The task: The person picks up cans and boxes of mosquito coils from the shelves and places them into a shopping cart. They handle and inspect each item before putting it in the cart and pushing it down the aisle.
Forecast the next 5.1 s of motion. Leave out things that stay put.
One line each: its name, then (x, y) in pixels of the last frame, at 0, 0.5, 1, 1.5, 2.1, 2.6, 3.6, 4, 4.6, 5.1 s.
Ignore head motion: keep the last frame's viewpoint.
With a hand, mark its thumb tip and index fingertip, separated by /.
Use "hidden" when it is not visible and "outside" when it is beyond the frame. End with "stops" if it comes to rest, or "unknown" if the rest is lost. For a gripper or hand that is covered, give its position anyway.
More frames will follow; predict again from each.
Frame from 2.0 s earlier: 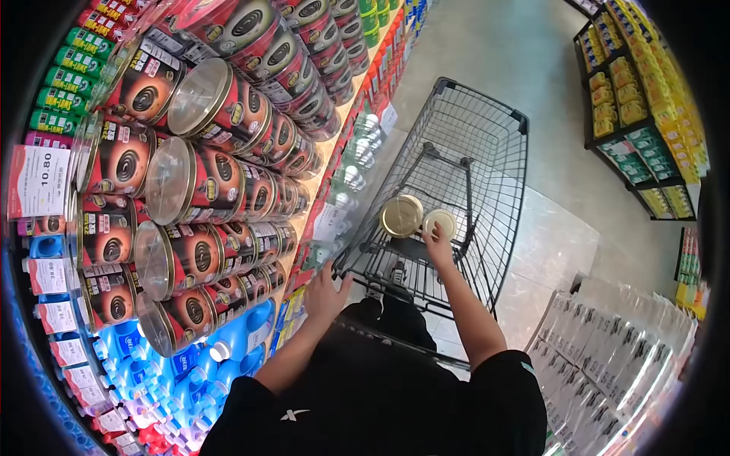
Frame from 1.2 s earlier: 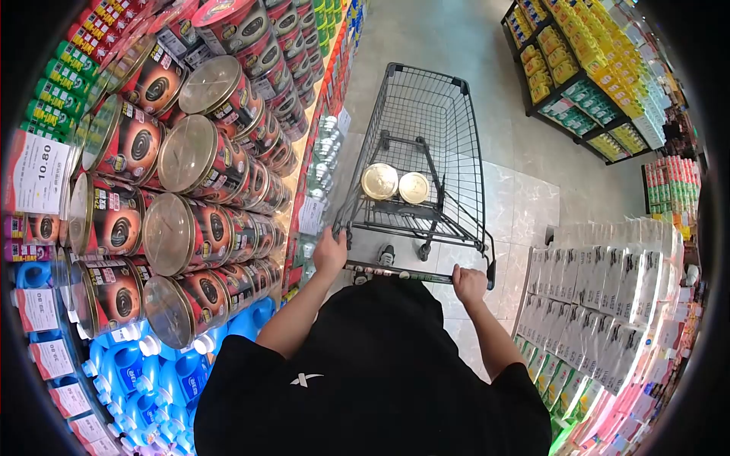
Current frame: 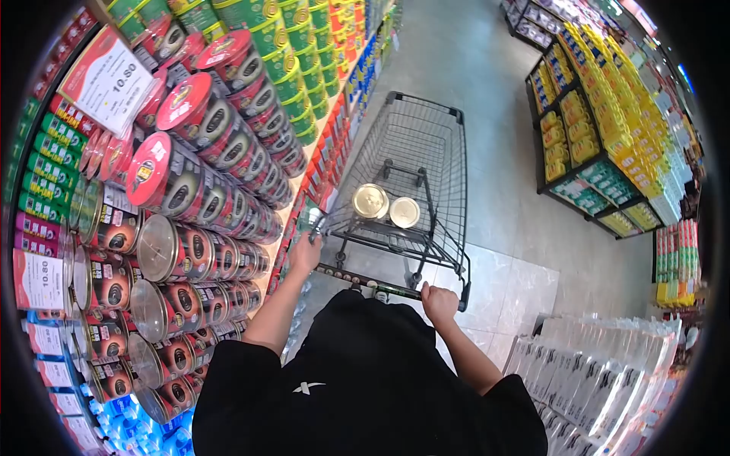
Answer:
red-lidded mosquito coil can: (165, 174) (165, 174) (157, 171) (249, 201) (421, 201) (409, 207) (403, 212) stops
red-lidded mosquito coil can: (198, 111) (198, 111) (198, 111) (198, 111) (198, 111) (198, 111) (198, 111) (191, 108) (296, 152) (413, 200)
left hand: (320, 236)/(310, 233) (231, 209)/(184, 205) (174, 177)/(139, 179) (281, 255)/(226, 214) (360, 238)/(341, 200) (338, 247)/(323, 232) (280, 170)/(245, 149) (212, 107)/(165, 110) (318, 195)/(272, 152) (378, 235)/(363, 193)
right hand: (425, 284)/(432, 297) (426, 282)/(433, 295) (426, 284)/(433, 296) (396, 234)/(388, 215) (437, 202)/(429, 202) (417, 206)/(418, 208) (423, 221)/(430, 213) (435, 235)/(441, 225) (398, 205)/(393, 190) (433, 201)/(421, 203)

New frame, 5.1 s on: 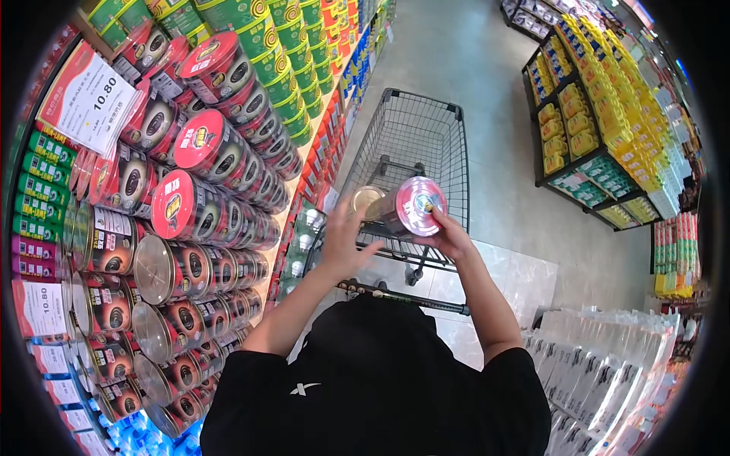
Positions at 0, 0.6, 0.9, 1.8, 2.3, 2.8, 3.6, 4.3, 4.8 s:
red-lidded mosquito coil can: (414, 207) (367, 206) stops
red-lidded mosquito coil can: (217, 68) (217, 68) (217, 68) (217, 68) (215, 64) (215, 63) (411, 242) (409, 208) (403, 211)
left hand: (380, 247)/(364, 204) (341, 254)/(318, 239) (341, 255)/(319, 240) (233, 140)/(194, 127) (238, 67)/(186, 54) (234, 64)/(194, 59) (406, 283)/(406, 241) (336, 257)/(315, 240) (338, 255)/(317, 237)
right hand: (435, 208)/(423, 209) (376, 204)/(374, 202) (372, 207)/(373, 201) (413, 229)/(420, 218) (432, 275)/(435, 260) (437, 281)/(439, 268) (442, 240)/(422, 234) (423, 207)/(418, 207) (415, 217)/(412, 213)

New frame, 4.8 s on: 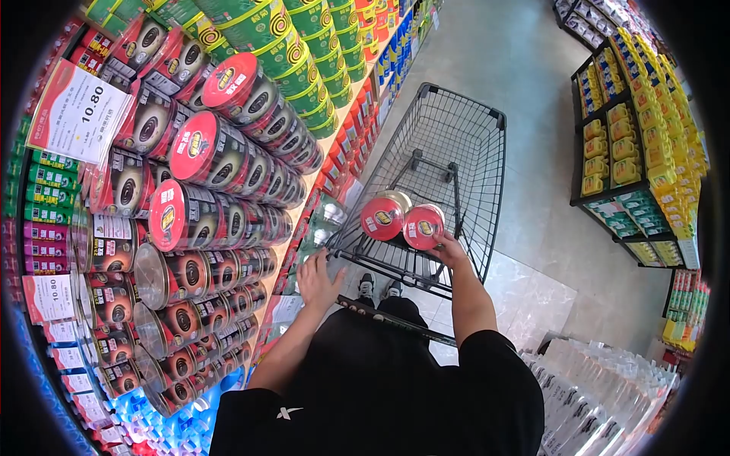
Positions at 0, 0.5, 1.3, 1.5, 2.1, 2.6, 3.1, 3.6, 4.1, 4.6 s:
black wire shopping cart: (433, 194) (433, 194) (427, 214) (428, 217) (425, 206) (436, 164) (461, 111) (469, 84) (461, 80) (456, 80)
red-lidded mosquito coil can: (383, 217) (383, 217) (383, 217) (383, 217) (384, 212) (397, 174) (417, 126) (425, 103) stops
red-lidded mosquito coil can: (423, 227) (422, 229) (413, 250) (413, 250) (416, 233) (433, 186) (455, 132) (463, 109) stops
left hand: (343, 271)/(323, 249) (342, 271)/(323, 251) (345, 256)/(328, 225) (343, 278)/(330, 251) (333, 259)/(321, 244) (350, 209)/(338, 197) (379, 145)/(367, 135) (393, 113)/(381, 105) (400, 59)/(378, 39) outside
right hand: (435, 233)/(433, 227) (427, 234)/(429, 228) (423, 330)/(431, 325) (417, 340)/(431, 333) (428, 323)/(436, 327) (450, 275)/(456, 279) (478, 204)/(483, 207) (488, 168)/(493, 171) stops

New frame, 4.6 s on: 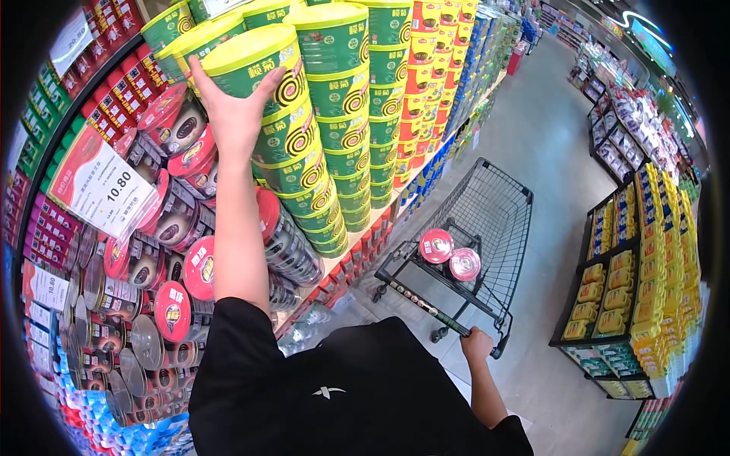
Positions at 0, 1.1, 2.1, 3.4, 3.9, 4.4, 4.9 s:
black wire shopping cart: (468, 245) (480, 240) (480, 240) (482, 235) (478, 231) (476, 234) (476, 239)
green tub with yellow lid: (255, 72) (349, 156) (444, 311) (500, 218) (463, 222) (452, 227) (451, 228)
left hand: (280, 73)/(194, 64) (359, 222)/(277, 124) (431, 309)/(431, 276) (411, 260)/(398, 242) (408, 257)/(399, 241) (404, 262)/(397, 244) (411, 256)/(402, 242)
right hand: (466, 335)/(471, 337) (462, 312)/(476, 293) (453, 322)/(458, 310) (506, 227)/(504, 228) (469, 227)/(469, 230) (458, 231)/(458, 232) (468, 237)/(472, 237)

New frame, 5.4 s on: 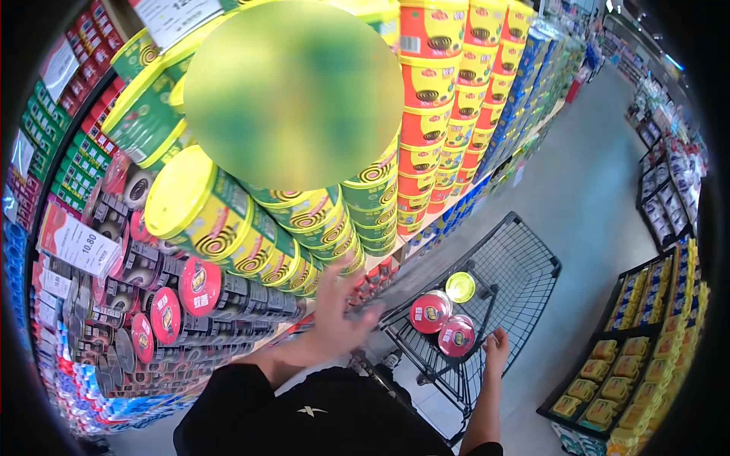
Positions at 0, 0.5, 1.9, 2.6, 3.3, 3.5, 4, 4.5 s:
green tub with yellow lid: hidden (244, 88) (464, 377) (481, 282) (462, 284) stops
left hand: (377, 304)/(360, 266) (269, 97)/(169, 75) (412, 393)/(429, 352) (390, 336)/(382, 311) (390, 334)/(384, 310) (391, 335)/(383, 312) (411, 285)/(391, 239) (386, 34)/(289, 1)
right hand: (490, 336)/(497, 329) (473, 362)/(488, 351) (473, 400)/(472, 383) (486, 293)/(489, 288) (468, 292)/(474, 289) (470, 297)/(478, 295) (471, 358)/(477, 350) (448, 393)/(460, 383)

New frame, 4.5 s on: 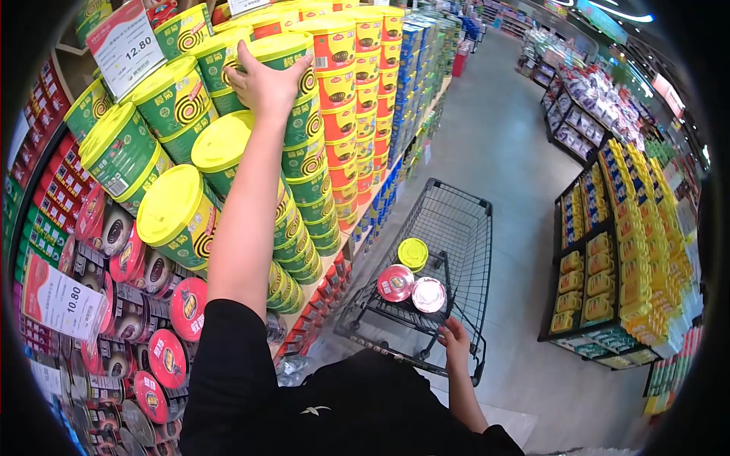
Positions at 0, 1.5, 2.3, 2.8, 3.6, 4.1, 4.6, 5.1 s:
green tub with yellow lid: (281, 66) (427, 313) (392, 341) (442, 274) (416, 243) stops
left hand: (308, 58)/(239, 43) (402, 356)/(398, 299) (375, 343)/(375, 313) (375, 309)/(361, 289) (370, 307)/(356, 291) (370, 308)/(356, 293) (358, 313)/(344, 301) (355, 306)/(345, 309)
right hand: (445, 329)/(450, 318) (475, 318)/(448, 307) (417, 348)/(413, 332) (459, 282)/(453, 276) (424, 251)/(425, 251) (421, 254)/(422, 254) (475, 321)/(487, 312) (479, 358)/(481, 360)

